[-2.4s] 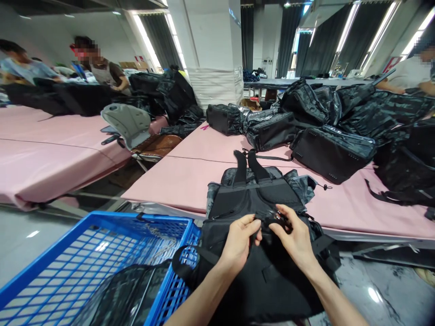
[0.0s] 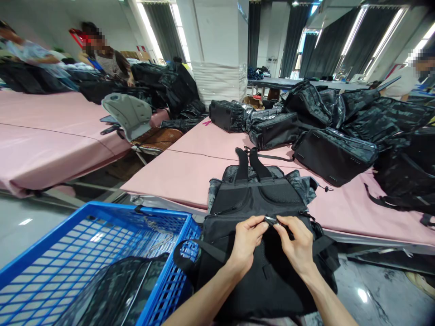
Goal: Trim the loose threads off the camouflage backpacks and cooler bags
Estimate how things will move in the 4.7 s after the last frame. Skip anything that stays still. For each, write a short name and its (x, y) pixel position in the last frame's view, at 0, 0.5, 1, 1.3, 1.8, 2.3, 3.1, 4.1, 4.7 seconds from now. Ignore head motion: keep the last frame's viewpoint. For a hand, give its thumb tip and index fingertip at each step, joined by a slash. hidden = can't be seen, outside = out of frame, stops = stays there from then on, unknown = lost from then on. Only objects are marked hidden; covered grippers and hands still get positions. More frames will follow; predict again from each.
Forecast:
camouflage cooler backpack: (266, 241) (263, 241) (256, 234) (253, 236) (256, 233) (264, 231) (269, 234) (258, 236) (262, 233)
black thread snips: (275, 222) (274, 221) (274, 222) (276, 220) (315, 219) (309, 221) (333, 233) (329, 232) (324, 228)
left hand: (271, 223)/(269, 222) (266, 222)/(264, 221) (180, 226)/(184, 227) (223, 211)/(222, 209) (226, 213)/(221, 217) (298, 218)/(296, 216) (252, 233)/(253, 234) (237, 236)/(236, 237) (238, 236)/(231, 244)
right hand: (278, 225)/(275, 221) (278, 224)/(276, 222) (270, 224)/(272, 220) (268, 221)/(274, 208) (318, 218)/(314, 219) (313, 223)/(312, 220) (322, 231)/(323, 225) (324, 234)/(326, 228) (330, 230)/(329, 230)

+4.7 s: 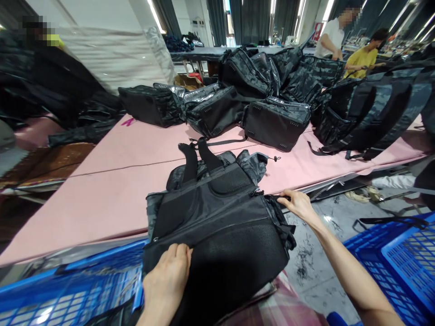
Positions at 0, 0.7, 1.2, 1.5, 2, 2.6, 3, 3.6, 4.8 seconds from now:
camouflage cooler backpack: (216, 231) (206, 235) (188, 164) (193, 157) (211, 155) (204, 156) stops
black thread snips: (277, 197) (280, 212) (243, 130) (234, 167) (274, 211) (287, 161) (290, 160) (289, 160) (273, 160)
right hand: (282, 197)/(282, 196) (274, 211)/(274, 212) (230, 115)/(229, 115) (239, 148)/(226, 151) (274, 198)/(264, 197) (293, 163)/(290, 162) (295, 160)/(291, 158) (293, 159)/(290, 157) (278, 160)/(276, 158)

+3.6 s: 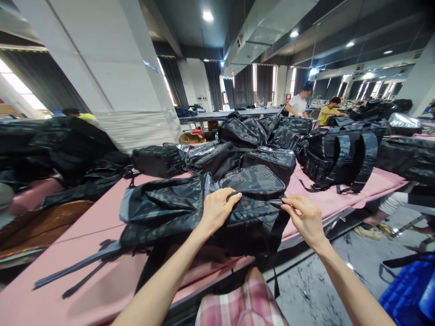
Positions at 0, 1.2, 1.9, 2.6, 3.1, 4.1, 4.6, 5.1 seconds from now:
camouflage cooler backpack: (211, 210) (210, 211) (209, 211) (209, 211) (209, 212) (214, 206) (208, 211) (185, 197)
black thread snips: (280, 205) (267, 207) (264, 207) (254, 207) (254, 207) (275, 218) (236, 245) (261, 229)
left hand: (238, 194)/(238, 198) (238, 193)/(238, 197) (239, 194)/(239, 197) (239, 194)/(239, 196) (239, 195)/(239, 197) (195, 201)/(198, 196) (235, 205)/(227, 190) (152, 165)/(130, 178)
right hand: (283, 204)/(281, 202) (271, 207)/(270, 204) (268, 208)/(266, 207) (260, 207)/(257, 205) (259, 207)/(257, 206) (268, 213)/(264, 205) (233, 243)/(227, 236) (253, 230)/(251, 228)

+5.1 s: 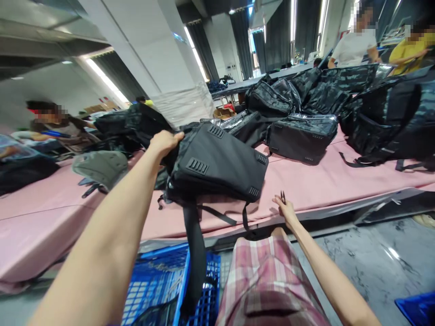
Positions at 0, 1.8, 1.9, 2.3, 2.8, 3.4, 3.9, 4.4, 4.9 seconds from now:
camouflage cooler backpack: (214, 163) (214, 198) (218, 202) (207, 205) (202, 222) (187, 230) stops
black thread snips: (283, 197) (273, 204) (268, 208) (212, 244) (206, 271) (222, 217) (217, 229) (216, 226) (213, 229)
left hand: (185, 134)/(172, 146) (158, 211)/(163, 214) (164, 221)/(169, 217) (169, 256)/(179, 228) (177, 232)/(177, 211) (183, 224)/(163, 203) (190, 224)/(171, 202) (192, 224)/(172, 204) (193, 225)/(175, 205)
right hand: (274, 197)/(274, 196) (264, 205)/(265, 209) unknown

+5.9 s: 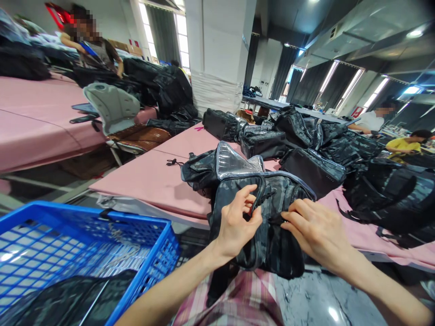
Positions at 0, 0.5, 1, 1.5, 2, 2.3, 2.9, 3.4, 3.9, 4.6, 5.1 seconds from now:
camouflage cooler backpack: (256, 212) (256, 216) (255, 216) (256, 218) (257, 218) (256, 219) (256, 220) (256, 213) (244, 214) (249, 214) (247, 210)
black thread snips: (277, 218) (283, 198) (284, 198) (294, 201) (289, 199) (288, 200) (289, 207) (309, 187) (278, 217) (289, 227) (305, 219)
left hand: (256, 208)/(254, 187) (254, 219)/(252, 200) (260, 220)/(260, 202) (263, 221)/(265, 203) (264, 221)/(266, 204) (267, 222)/(268, 205) (264, 222)/(264, 205) (247, 210)/(241, 195) (191, 215)/(188, 211) (200, 215)/(196, 210) (202, 213)/(202, 209)
right hand: (286, 220)/(286, 221) (292, 196)/(291, 197) (293, 196)/(296, 202) (299, 197)/(302, 202) (296, 199)/(299, 199) (297, 199)/(301, 206) (297, 203)/(286, 203) (304, 185)/(299, 187) (269, 215)/(270, 215) (282, 223)/(279, 225) unknown

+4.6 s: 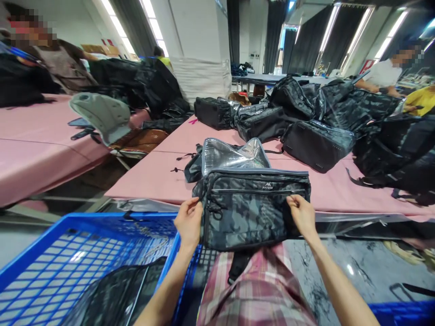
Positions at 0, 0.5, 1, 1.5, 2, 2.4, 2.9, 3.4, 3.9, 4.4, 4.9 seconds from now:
camouflage cooler backpack: (250, 196) (249, 193) (259, 199) (254, 210) (253, 211) (252, 211) (253, 211) (251, 213) (250, 214) (249, 218) (251, 215)
black thread snips: (294, 202) (309, 192) (326, 180) (304, 193) (286, 225) (286, 229) (276, 276) (305, 222) (220, 300) (275, 210) (266, 213)
left hand: (200, 204)/(196, 200) (202, 202)/(203, 198) (232, 191)/(237, 183) (266, 200)/(259, 207) (266, 202)/(258, 211) (267, 202)/(261, 209) (266, 207)/(261, 210) (236, 230)/(237, 221) (237, 223)/(234, 224) (235, 214)/(233, 224) (259, 210)/(260, 210)

